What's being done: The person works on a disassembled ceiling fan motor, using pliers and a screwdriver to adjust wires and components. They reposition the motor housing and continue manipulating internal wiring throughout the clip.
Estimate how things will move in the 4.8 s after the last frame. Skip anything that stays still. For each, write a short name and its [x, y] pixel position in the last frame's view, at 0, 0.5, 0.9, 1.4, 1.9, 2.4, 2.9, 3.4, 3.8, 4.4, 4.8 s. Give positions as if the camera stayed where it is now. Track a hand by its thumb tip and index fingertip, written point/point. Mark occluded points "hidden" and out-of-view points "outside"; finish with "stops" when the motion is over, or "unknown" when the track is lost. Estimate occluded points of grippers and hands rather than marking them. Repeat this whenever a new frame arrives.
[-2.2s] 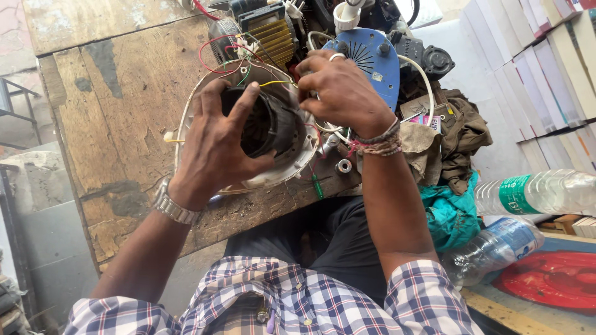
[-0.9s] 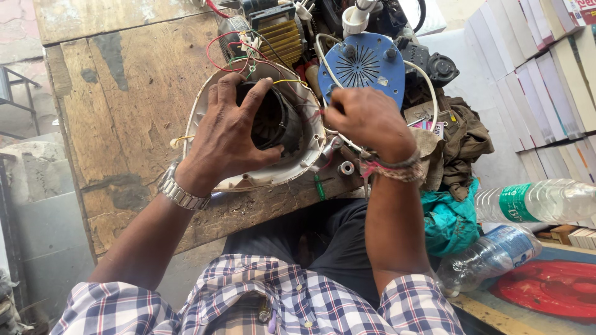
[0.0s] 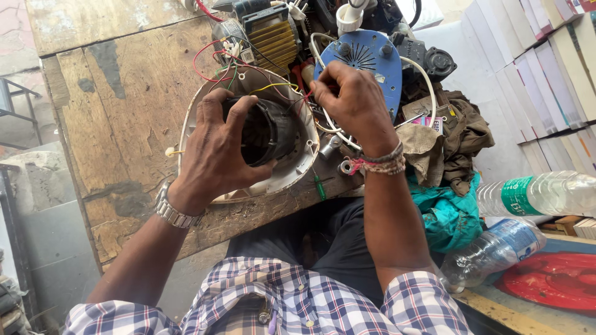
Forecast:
white motor housing with black motor and wires: [250, 136] [252, 128] stops
left hand: [270, 168]/[251, 96] [276, 161]/[257, 87] [275, 160]/[256, 87] [276, 162]/[259, 89] [275, 156]/[256, 83] [281, 154]/[260, 80] [274, 151]/[255, 79] [268, 152]/[251, 79] [270, 156]/[255, 85] [274, 156]/[265, 78] [275, 156]/[266, 81]
right hand: [309, 85]/[319, 87] [303, 105]/[296, 76] [306, 102]/[295, 93] [290, 86]/[295, 88] [310, 103]/[304, 98] [308, 97]/[305, 96] [306, 104]/[300, 101] [309, 112]/[298, 102] [300, 106]/[290, 99] [315, 114]/[328, 81] [309, 115]/[304, 100]

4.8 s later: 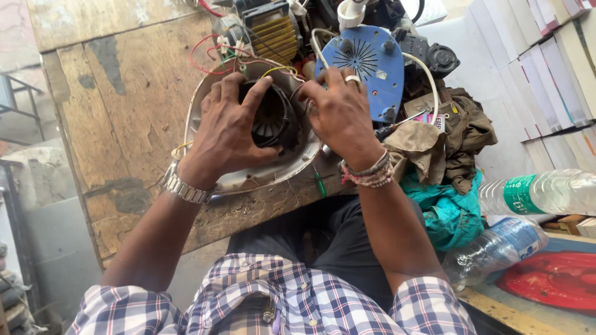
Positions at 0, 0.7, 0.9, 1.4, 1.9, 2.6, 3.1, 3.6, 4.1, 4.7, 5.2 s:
white motor housing with black motor and wires: [255, 127] [252, 132] [249, 134] [254, 136] [259, 132] [253, 135] [250, 139] [263, 127] [260, 117] [254, 121] [265, 125]
left hand: [275, 153]/[266, 77] [269, 164]/[256, 83] [273, 171]/[251, 92] [274, 173]/[254, 94] [277, 166]/[261, 90] [272, 169]/[254, 92] [268, 175]/[250, 100] [290, 162]/[271, 86] [295, 134]/[283, 69] [214, 51]/outside [228, 79]/[230, 53]
right hand: [310, 111]/[305, 97] [303, 109]/[303, 101] [301, 114]/[303, 113] [302, 104]/[302, 94] [307, 89]/[311, 89] [282, 78]/[291, 82] [287, 71]/[289, 71] [310, 79]/[311, 73] [321, 105]/[311, 89] [304, 116]/[323, 71] [281, 141]/[255, 83]

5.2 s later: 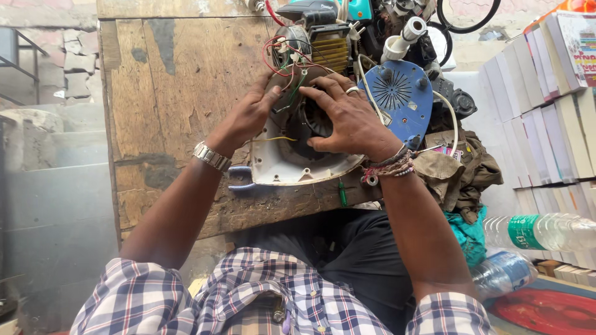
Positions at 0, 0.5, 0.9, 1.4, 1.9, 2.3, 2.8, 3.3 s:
white motor housing with black motor and wires: [305, 128] [310, 142] [325, 168] [326, 169] [330, 170] [334, 172] [336, 171] [333, 167]
left hand: [286, 81]/[288, 58] [293, 112]/[287, 82] [320, 156]/[298, 102] [326, 158]/[299, 96] [333, 169]/[304, 101] [340, 173]/[316, 106] [340, 169]/[314, 107] [333, 163]/[307, 99]
right hand: [314, 147]/[303, 89] [321, 151]/[322, 88] [370, 132]/[359, 121] [360, 131]/[364, 124] [364, 127]/[364, 119] [380, 123]/[391, 118] [372, 132]/[377, 130] [357, 121]/[363, 117]

